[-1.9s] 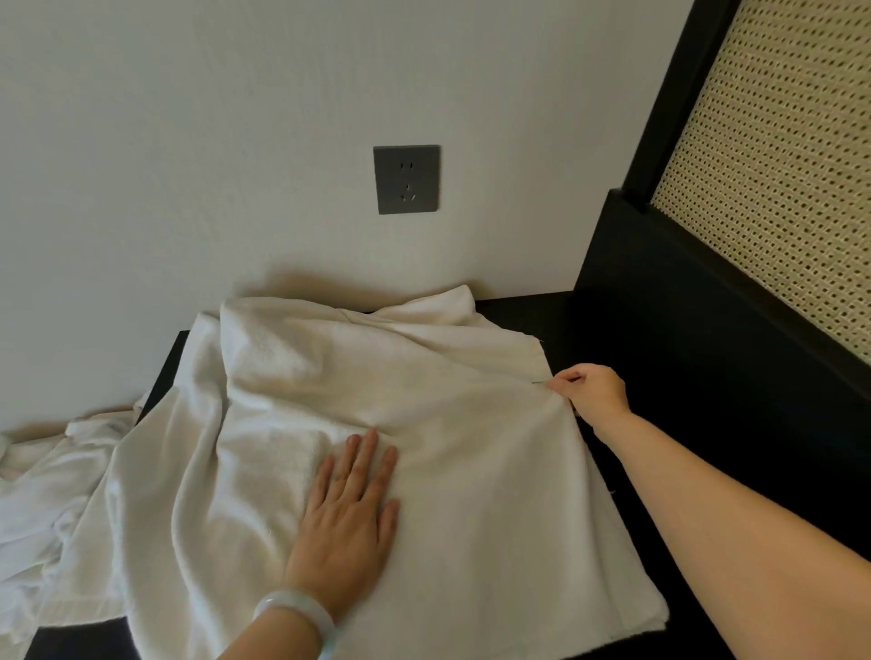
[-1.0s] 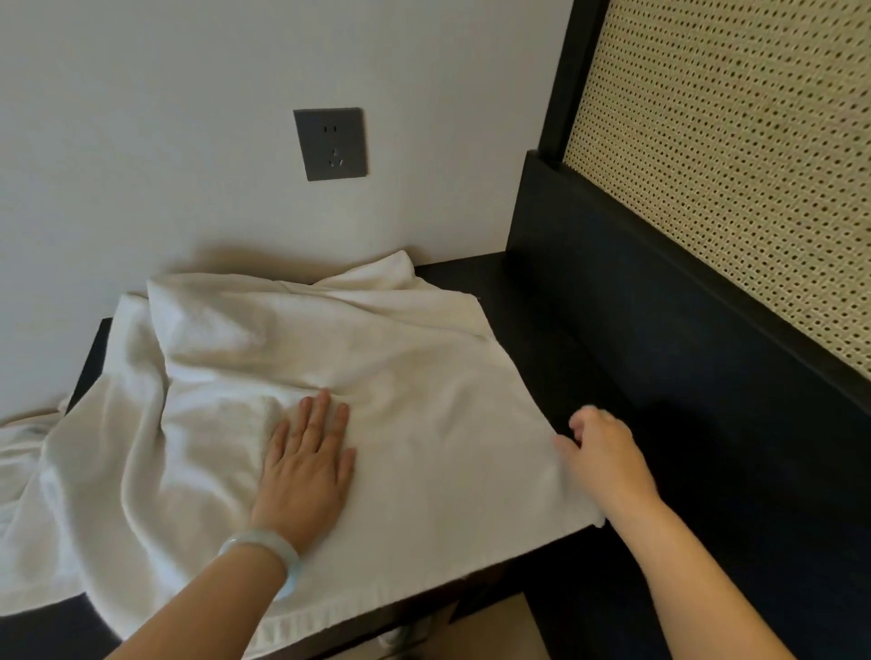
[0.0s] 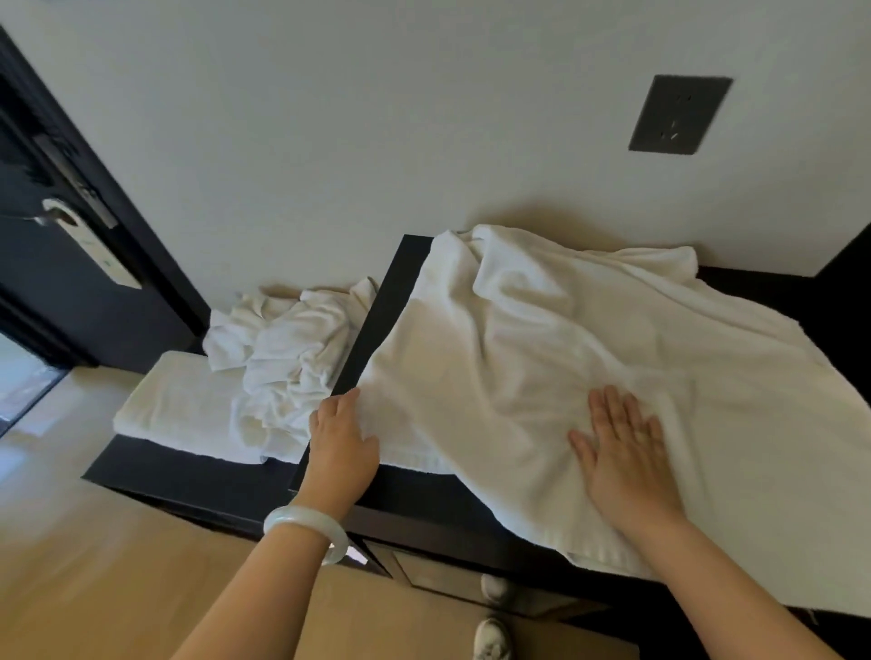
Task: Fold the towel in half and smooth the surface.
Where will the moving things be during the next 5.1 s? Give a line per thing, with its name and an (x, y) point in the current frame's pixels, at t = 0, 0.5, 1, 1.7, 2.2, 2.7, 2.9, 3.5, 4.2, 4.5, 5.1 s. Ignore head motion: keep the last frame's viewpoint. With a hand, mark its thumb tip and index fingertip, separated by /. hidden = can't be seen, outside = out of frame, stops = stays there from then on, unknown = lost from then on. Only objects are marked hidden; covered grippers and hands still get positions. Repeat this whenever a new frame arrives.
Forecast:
large white towel: (612, 395) (595, 405) (648, 411) (643, 414) (622, 418) (617, 415) (603, 386) (538, 412) (543, 422) (553, 428) (523, 407)
left hand: (367, 438)/(354, 385) (363, 388)/(373, 386) (480, 415)/(474, 408) (511, 435)/(506, 415) (443, 447)/(441, 449) (475, 364)/(472, 374) (378, 357)/(381, 363) (365, 383)/(361, 389) (384, 480)/(402, 422) (354, 386)/(360, 385) (328, 404)/(298, 412)
right hand: (578, 430)/(597, 390) (565, 437)/(595, 397) (615, 409)/(590, 399) (686, 384)/(684, 384) (773, 389)/(774, 354) (537, 355)/(545, 329) (723, 211)/(718, 208) (669, 439)/(677, 415) (651, 302)/(648, 294) (692, 422)/(692, 426) (772, 283)/(780, 263)

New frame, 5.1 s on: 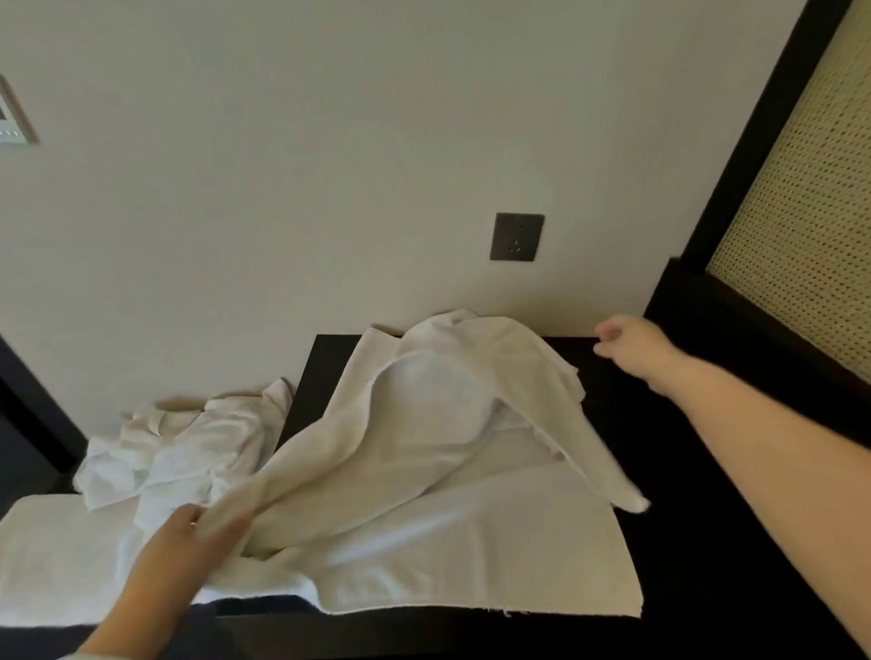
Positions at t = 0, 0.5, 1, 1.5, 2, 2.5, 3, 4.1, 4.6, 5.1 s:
large white towel: (442, 476) (449, 474) (433, 476) (452, 488) (463, 484) (441, 482) (436, 481) outside outside outside
left hand: (260, 510)/(226, 527) (282, 551)/(262, 511) (338, 521)/(330, 497) (448, 476)/(473, 444) (456, 422)/(457, 426) (371, 609)/(416, 588) outside/(402, 609) outside outside outside
right hand: (595, 350)/(598, 336) (549, 527)/(552, 514) (554, 529)/(549, 541) (625, 571)/(612, 564) (670, 554)/(660, 534) (629, 638)/(627, 583) (629, 602)/(617, 580) outside outside outside

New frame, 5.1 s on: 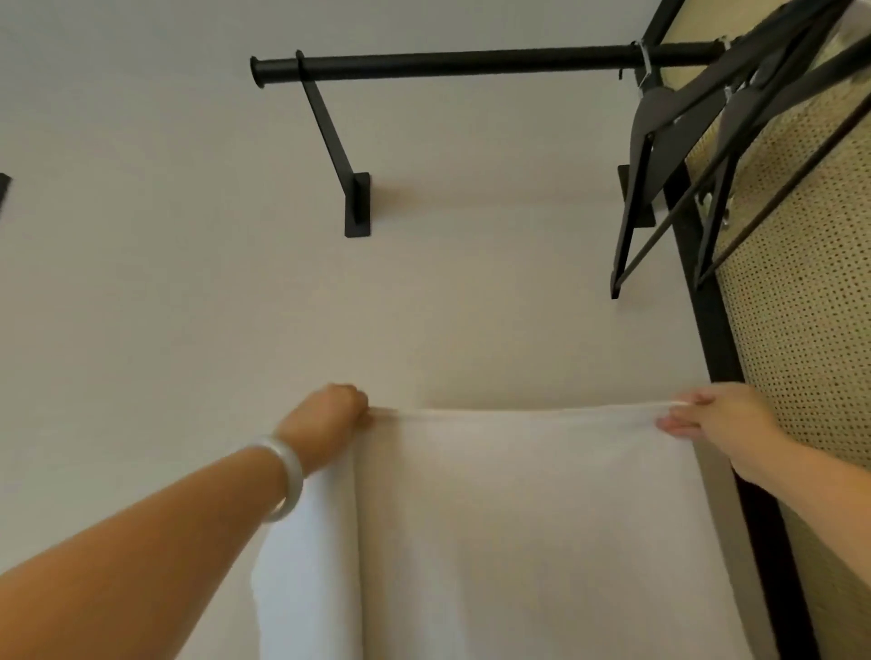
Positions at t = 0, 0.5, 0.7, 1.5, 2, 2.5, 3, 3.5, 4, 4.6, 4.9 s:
large white towel: (497, 538) outside outside outside outside outside outside outside outside outside outside
left hand: (367, 412)/(353, 419) outside outside unknown
right hand: (674, 422)/(681, 408) outside outside unknown

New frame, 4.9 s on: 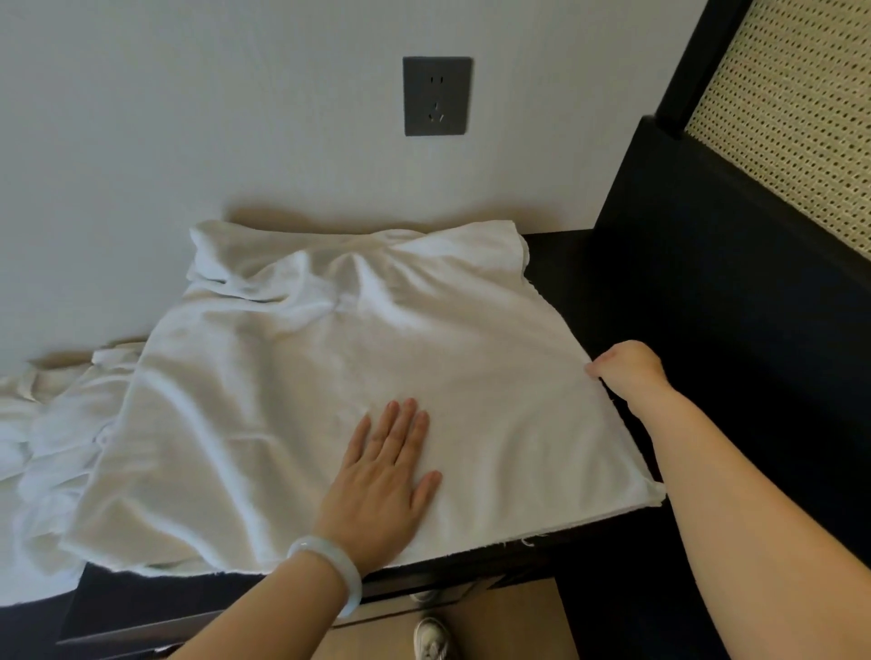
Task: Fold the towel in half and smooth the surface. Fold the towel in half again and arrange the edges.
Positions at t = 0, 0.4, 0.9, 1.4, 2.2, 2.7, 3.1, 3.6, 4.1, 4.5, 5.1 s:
large white towel: (361, 401) (369, 400) (390, 404) (446, 395) (436, 410) (415, 420) (412, 430) (408, 434) (401, 441) (402, 434) (382, 430)
left hand: (437, 468)/(421, 410) (440, 463)/(434, 406) (268, 472)/(241, 419) (227, 507)/(210, 453) (221, 506)/(237, 480) (179, 569)/(131, 531) (151, 656)/(167, 625) (160, 496)/(171, 481) (147, 557)/(112, 504) (204, 536)/(163, 487) (326, 500)/(320, 435)
right hand: (589, 373)/(601, 372) (616, 402)/(632, 374) (400, 439)/(402, 389) (441, 444)/(446, 392) (396, 466)/(405, 405) (386, 478)/(404, 411) (381, 503)/(399, 424) (348, 542)/(353, 466) (362, 490)/(382, 425) (365, 464)/(381, 405) (565, 468)/(569, 417)

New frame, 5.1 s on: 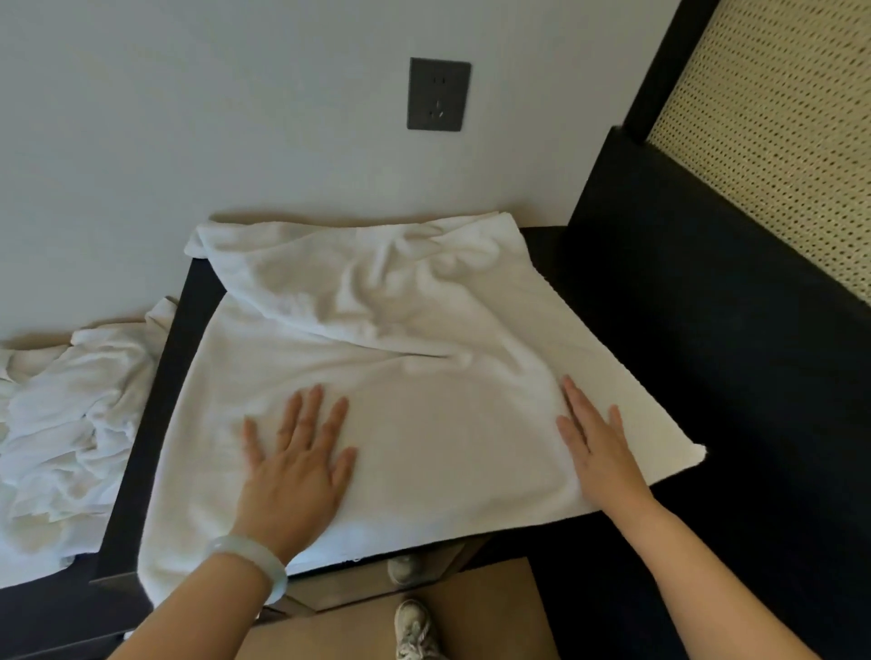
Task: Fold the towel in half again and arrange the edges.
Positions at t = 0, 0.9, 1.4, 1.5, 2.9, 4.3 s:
large white towel: (395, 388) (377, 383) (419, 391) (420, 402) (405, 323) (398, 341)
left hand: (347, 448)/(335, 394) (509, 443)/(504, 392) (318, 399)/(297, 361) (320, 429)/(300, 389) (239, 303)/(220, 309) (217, 311)/(212, 310)
right hand: (554, 417)/(557, 376) (552, 389)/(570, 356) (471, 384)/(477, 347) (477, 412)/(480, 367) (384, 280)/(383, 270) (369, 264)/(358, 262)

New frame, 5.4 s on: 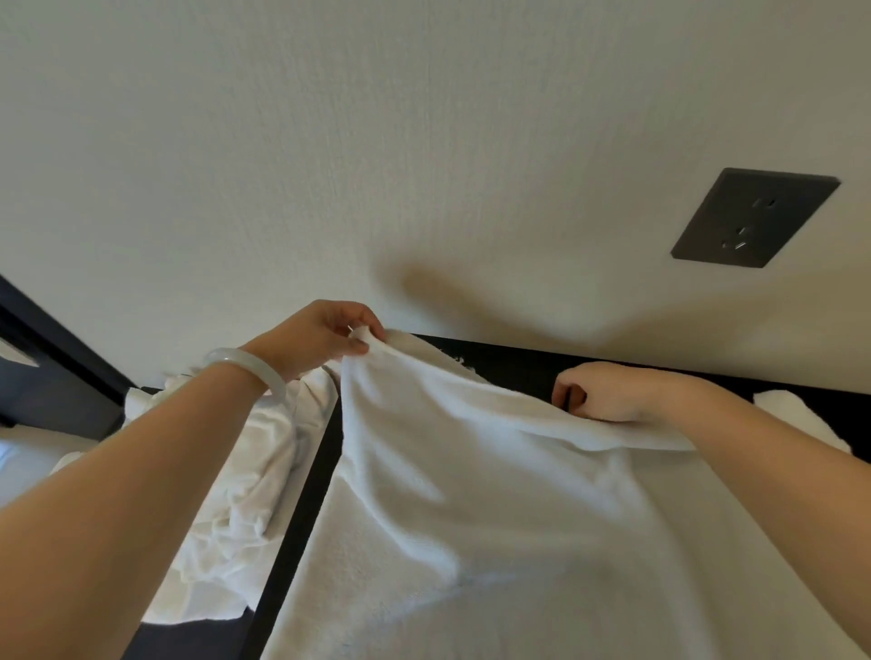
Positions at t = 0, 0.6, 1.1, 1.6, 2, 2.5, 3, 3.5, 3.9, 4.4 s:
large white towel: (538, 531) (534, 501) (526, 487) (531, 492) (541, 510) (575, 569) (546, 537) (550, 500) (559, 514) (567, 512)
left hand: (363, 350)/(380, 343) (369, 323)/(359, 319) (355, 328)/(354, 328) (418, 388)/(403, 361) (479, 461)/(470, 414) (570, 517)/(560, 450) (585, 513)/(565, 446) (712, 435)/(707, 439) (717, 496)/(679, 475) (732, 448)/(730, 442)
right hand: (569, 414)/(557, 413) (561, 369)/(569, 370) (563, 357)/(578, 351) (491, 409)/(493, 375) (472, 494)/(472, 440) (697, 526)/(720, 482) (803, 497)/(808, 484) (763, 453)/(761, 435) (788, 566)/(765, 559) (821, 460)/(838, 465)

